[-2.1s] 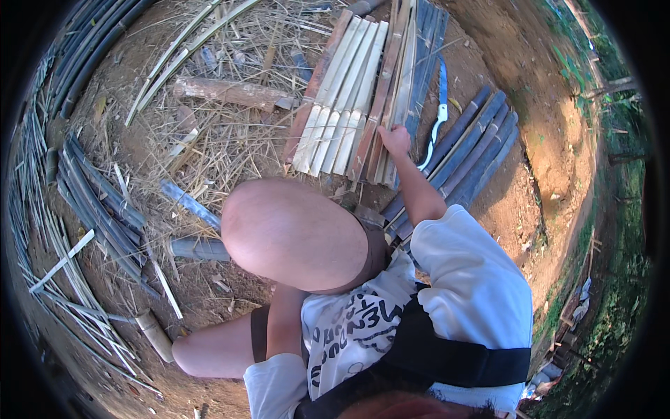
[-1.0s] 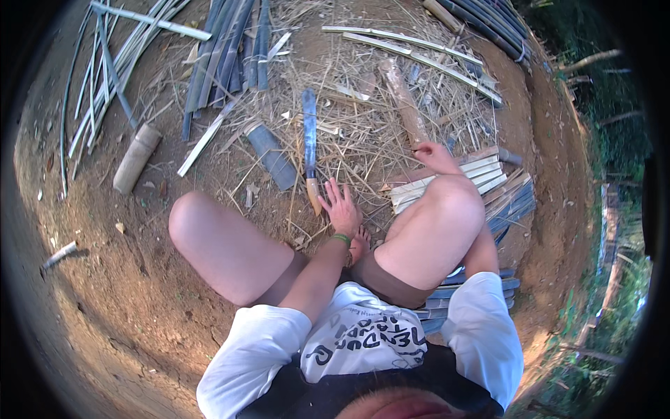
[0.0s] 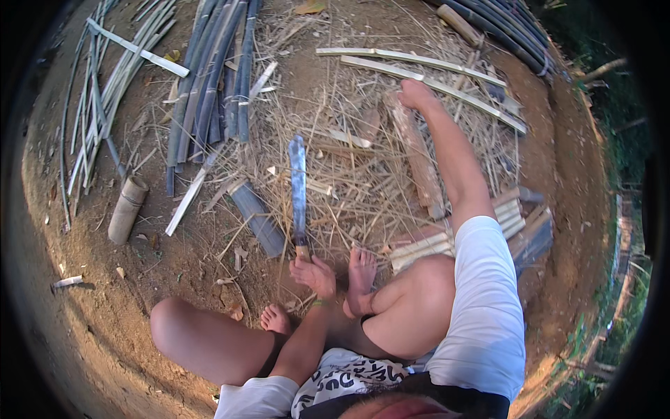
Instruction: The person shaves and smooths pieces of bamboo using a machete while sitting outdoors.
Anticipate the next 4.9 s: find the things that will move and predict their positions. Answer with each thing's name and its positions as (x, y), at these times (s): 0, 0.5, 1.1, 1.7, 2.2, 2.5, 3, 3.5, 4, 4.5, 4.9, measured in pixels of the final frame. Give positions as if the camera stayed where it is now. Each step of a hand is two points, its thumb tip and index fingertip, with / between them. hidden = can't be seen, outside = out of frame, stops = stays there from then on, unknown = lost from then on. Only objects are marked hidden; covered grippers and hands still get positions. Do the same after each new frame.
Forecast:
machete with wooden handle: (299, 204) (295, 202) (296, 212) (298, 220) (298, 220) (298, 208) (301, 210) (324, 221) (307, 385) (229, 258) (229, 250)
long pale bamboo slat: (438, 86) (425, 85) outside hidden hidden hidden hidden hidden hidden hidden hidden
left hand: (315, 257)/(299, 258) (312, 264)/(298, 263) (298, 233)/(279, 238) unknown
right hand: (402, 96)/(405, 89) (390, 80)/(389, 68) (365, 8)/outside (46, 212)/(42, 169) (302, 256)/(304, 236) (284, 249)/(298, 228) (296, 234)/(311, 219) (304, 234)/(306, 247) (297, 415)/(283, 386) (270, 320)/(276, 326) (277, 314)/(280, 323)

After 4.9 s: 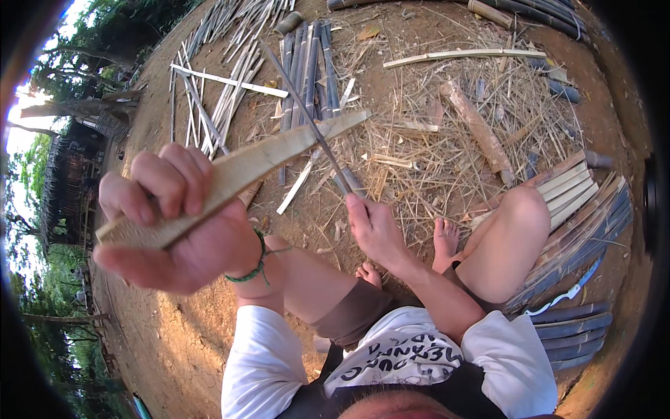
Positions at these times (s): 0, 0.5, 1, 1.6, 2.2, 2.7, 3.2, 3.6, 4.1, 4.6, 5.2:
machete with wooden handle: (319, 141) (309, 199) (323, 161) (340, 190) (352, 175) (376, 170) (378, 175) (379, 178) (345, 177) (361, 166) (385, 172)
long pale bamboo slat: (256, 160) (258, 173) (271, 163) (202, 187) (174, 204) (157, 197) (141, 218) (134, 227) (269, 152) (273, 138) (246, 141)
left hand: (100, 284)/(147, 224) (93, 264)/(141, 233) (110, 272)/(157, 243) (137, 211)/(159, 209) (181, 181)/(186, 188) (162, 174)/(171, 184) (137, 198)/(162, 193) (136, 202)/(153, 204) (110, 267)/(142, 250) (101, 244)/(119, 239) (97, 200)/(112, 215)
right hand: (349, 201)/(355, 224) (313, 218)/(321, 232) (341, 201)/(346, 223) (335, 208)/(346, 216) (363, 199)/(365, 218) (374, 202)/(385, 215) (374, 206)/(382, 213) (375, 204)/(383, 213) (351, 197)/(359, 202) (366, 180)/(370, 187) (378, 179)/(387, 184)

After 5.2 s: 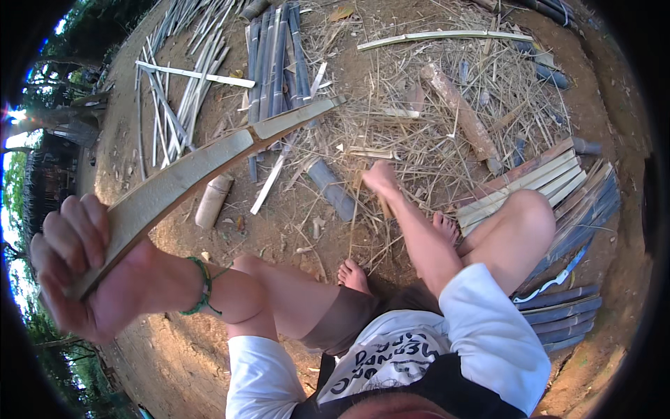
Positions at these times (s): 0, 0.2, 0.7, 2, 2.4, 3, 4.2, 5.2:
machete with wooden handle: (368, 163) (312, 151) (331, 149) (357, 176) (328, 151) (351, 156) (240, 148) (347, 169)
long pale bamboo slat: (204, 162) (216, 160) (105, 237) (208, 171) (205, 174) (186, 163) (192, 178) (193, 145)
left hand: (49, 281)/(69, 288) (58, 301)/(73, 297) (43, 258)/(64, 258) unknown
right hand: (361, 171)/(371, 176) (323, 177)/(331, 185) (335, 170)/(342, 168) (355, 187)/(358, 193) (342, 176)/(347, 182) (351, 169)/(358, 173) (295, 205)/(301, 212) (348, 177)/(351, 181)

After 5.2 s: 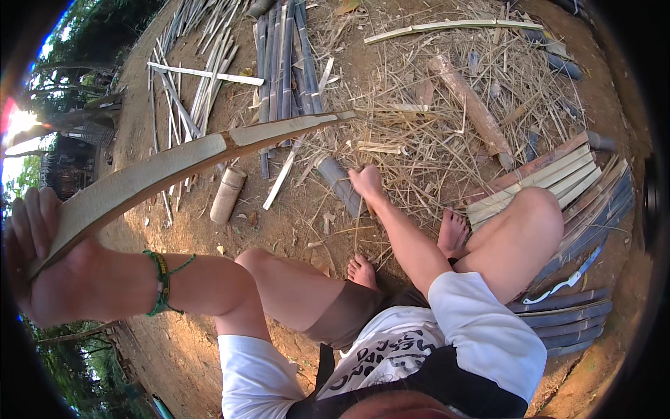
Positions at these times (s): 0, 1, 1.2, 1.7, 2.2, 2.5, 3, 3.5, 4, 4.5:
machete with wooden handle: (351, 166) (364, 154) (326, 153) (265, 165) (311, 193) (339, 162) (377, 157) (363, 144) (368, 143) (206, 172)
long pale bamboo slat: (183, 160) (150, 225) (156, 217) (204, 234) (227, 223) (219, 213) (212, 198) (208, 198) (201, 191) (165, 239)
right hand: (352, 174)/(355, 178) (359, 169)/(364, 191) (328, 177)/(334, 198) (301, 226)/(321, 237) (319, 220)/(333, 233) (348, 173)/(352, 197) (375, 159)/(383, 184) (362, 146)/(372, 170) (368, 143)/(373, 172) (262, 246)/(284, 261)

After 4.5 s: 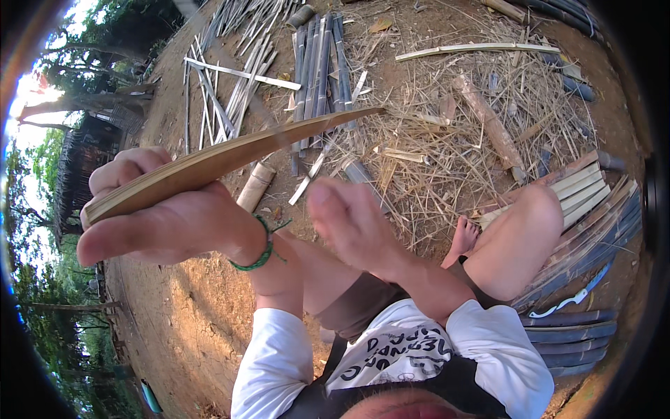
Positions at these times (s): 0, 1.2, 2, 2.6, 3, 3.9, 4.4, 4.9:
machete with wooden handle: (274, 126) (209, 157) (255, 117) (312, 89) (385, 127) (254, 99) (278, 105) (283, 105)
long pale bamboo slat: (246, 150) (290, 145) (283, 114) (294, 88) (266, 69) (269, 73) (273, 81) (253, 78)
left hand: (91, 271)/(141, 193) (95, 262)/(168, 166) (62, 172)/(125, 120) (56, 119)/(138, 72) (104, 31)/(91, 36) (70, 113)/(143, 52) (58, 157)/(140, 66) (66, 117)/(128, 60)
right hand: (314, 189)/(323, 218) (306, 234)/(330, 238) (330, 177)/(347, 202) (353, 138)/(366, 171) (386, 135)/(391, 160) (326, 155)/(342, 188) (338, 164)/(349, 189) (345, 156)/(355, 182)

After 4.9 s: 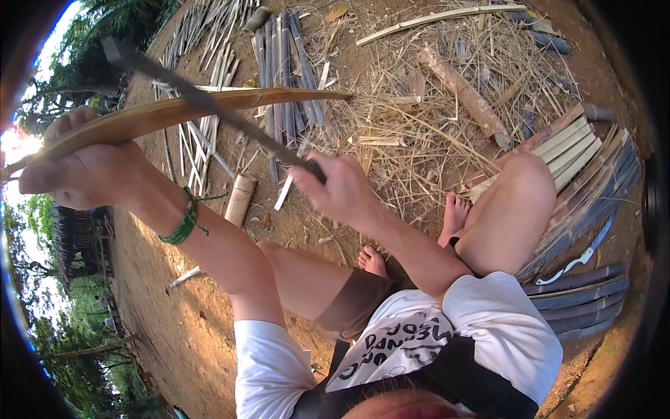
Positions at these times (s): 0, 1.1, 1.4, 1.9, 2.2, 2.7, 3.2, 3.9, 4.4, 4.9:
machete with wooden handle: (236, 120) (373, 139) (345, 130) (316, 114) (208, 163) (155, 263) (181, 228) (363, 147) (358, 145) (359, 142)
long pale bamboo slat: (188, 108) (196, 97) (194, 112) (165, 155) (165, 206) (214, 225) (225, 194) (226, 171) (231, 179) (194, 143)
left hand: (33, 199)/(73, 124) (30, 169)/(64, 122) (36, 201)/(58, 146) (68, 264)/(77, 204) (111, 335)/(100, 246) (147, 363)/(136, 275) (134, 352)/(134, 269) (124, 330)/(131, 240) (137, 343)/(134, 256) (63, 288)/(89, 207)
right hand: (306, 159)/(324, 183) (369, 137)/(375, 161) (351, 142)/(355, 165) (331, 141)/(328, 163) (276, 250)/(281, 250) (280, 305)/(307, 287) (303, 246)/(325, 247) (363, 151)/(375, 178) (358, 151)/(370, 182) (360, 144)/(373, 172)

